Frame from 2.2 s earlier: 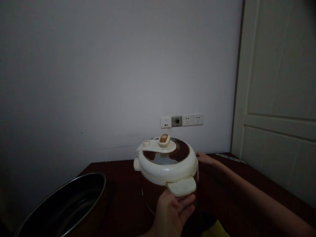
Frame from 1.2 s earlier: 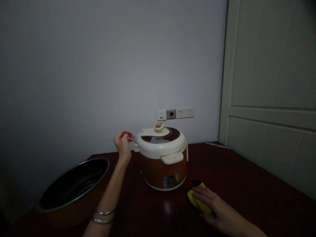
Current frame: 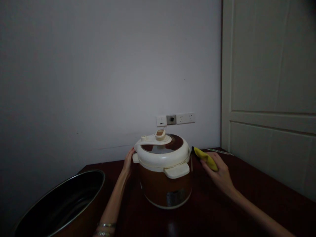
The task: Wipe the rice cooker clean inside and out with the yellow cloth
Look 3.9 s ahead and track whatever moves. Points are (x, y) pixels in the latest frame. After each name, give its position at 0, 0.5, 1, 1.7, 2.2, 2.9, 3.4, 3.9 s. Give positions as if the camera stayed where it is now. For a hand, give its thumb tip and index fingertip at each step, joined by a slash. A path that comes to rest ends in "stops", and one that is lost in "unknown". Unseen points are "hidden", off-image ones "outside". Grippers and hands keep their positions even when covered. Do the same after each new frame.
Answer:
yellow cloth with black edge: (205, 159) (198, 182) (198, 181) (195, 188) (198, 177) (197, 180) (195, 162) (195, 177)
right hand: (201, 162)/(201, 158) (192, 183)/(193, 184) (192, 176)/(192, 176) (190, 181)/(189, 181) (192, 170)/(192, 171) (192, 172)/(192, 172) (191, 157)/(191, 157) (191, 178)/(192, 165)

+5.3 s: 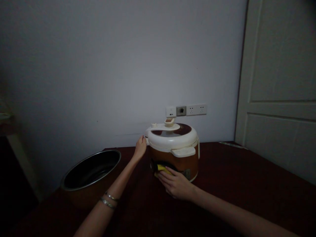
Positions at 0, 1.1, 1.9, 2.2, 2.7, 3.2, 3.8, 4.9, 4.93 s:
yellow cloth with black edge: (162, 169) (151, 167) (172, 175) (183, 178) (152, 167) (169, 163) (180, 174) (195, 173) (195, 171)
right hand: (163, 186)/(157, 178) (153, 182)/(152, 177) (178, 188)/(169, 186) (191, 188)/(184, 189) (154, 183)/(152, 178) (172, 177)/(166, 174) (185, 187)/(176, 184) (197, 168)/(197, 164) (197, 167)/(196, 162)

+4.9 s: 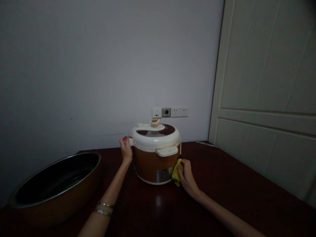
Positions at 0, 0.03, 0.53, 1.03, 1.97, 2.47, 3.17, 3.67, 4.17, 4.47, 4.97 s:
yellow cloth with black edge: (177, 171) (176, 170) (178, 169) (168, 166) hidden hidden (166, 172) (180, 160) (181, 156) (184, 159) (183, 167)
left hand: (127, 139)/(126, 137) (127, 139)/(126, 137) (127, 138)/(126, 136) (122, 135)/(123, 129) (157, 168)/(157, 167) (172, 171)/(170, 173) (177, 197)/(176, 192) (178, 179)/(182, 171) (182, 175)/(185, 166) (183, 167)/(185, 155) (180, 174)/(183, 167)
right hand: (179, 166)/(178, 162) (178, 165)/(178, 161) (180, 163)/(179, 159) (169, 174)/(162, 171) unknown

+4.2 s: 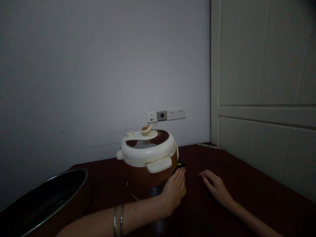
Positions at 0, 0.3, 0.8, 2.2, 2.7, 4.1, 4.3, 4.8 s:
yellow cloth with black edge: (180, 166) (183, 170) (183, 179) (128, 188) (121, 171) (146, 188) (151, 199) (162, 190)
left hand: (182, 190)/(184, 177) (182, 180)/(183, 165) (180, 187)/(183, 179) (122, 208)/(129, 189) (123, 184)/(123, 158) (150, 234)/(157, 200) (138, 214)/(147, 210) (102, 133)/(110, 130)
right hand: (202, 177)/(199, 179) (203, 177)/(200, 180) (202, 181)/(200, 183) (199, 187)/(199, 189) (199, 188)/(198, 190) (163, 218)/(152, 209) (160, 207)/(150, 201) (175, 199)/(168, 194)

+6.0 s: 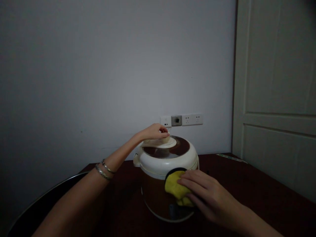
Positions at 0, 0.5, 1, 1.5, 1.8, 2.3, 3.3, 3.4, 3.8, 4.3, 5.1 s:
white and brown rice cooker lid: (167, 151) (167, 152) (167, 150) (164, 144) (162, 140) (158, 133) (157, 130) (157, 130) (157, 129) (155, 127) (156, 121)
left hand: (169, 135)/(169, 137) (169, 139)/(174, 135) (168, 137)/(171, 132) (165, 132)/(169, 127) (163, 127)/(166, 124) (158, 123)/(163, 119) (157, 120)/(162, 118) (157, 120)/(162, 118) (156, 120)/(161, 118) (158, 119)/(163, 116) (145, 122)/(150, 118)
right hand: (190, 193)/(178, 183) (192, 195)/(177, 184) (193, 195)/(179, 186) (194, 197)/(180, 186) (194, 197)/(179, 186) (194, 197)/(180, 187) (224, 212)/(215, 208) (215, 188)/(207, 185) (182, 123)/(175, 114) (179, 121)/(173, 115) (177, 114)/(171, 110)

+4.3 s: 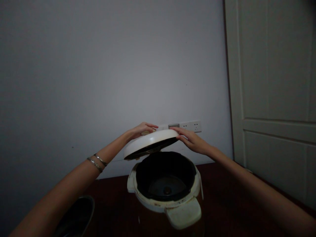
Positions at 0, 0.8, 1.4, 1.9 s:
white and brown rice cooker lid: (151, 143) (151, 137) (152, 128) (150, 128)
left hand: (154, 132)/(159, 128) (138, 142)/(144, 134) (142, 114)/(145, 116) (141, 109)/(141, 116)
right hand: (177, 137)/(169, 129) (174, 129)/(167, 123) (168, 112)/(165, 117) (162, 110)/(161, 115)

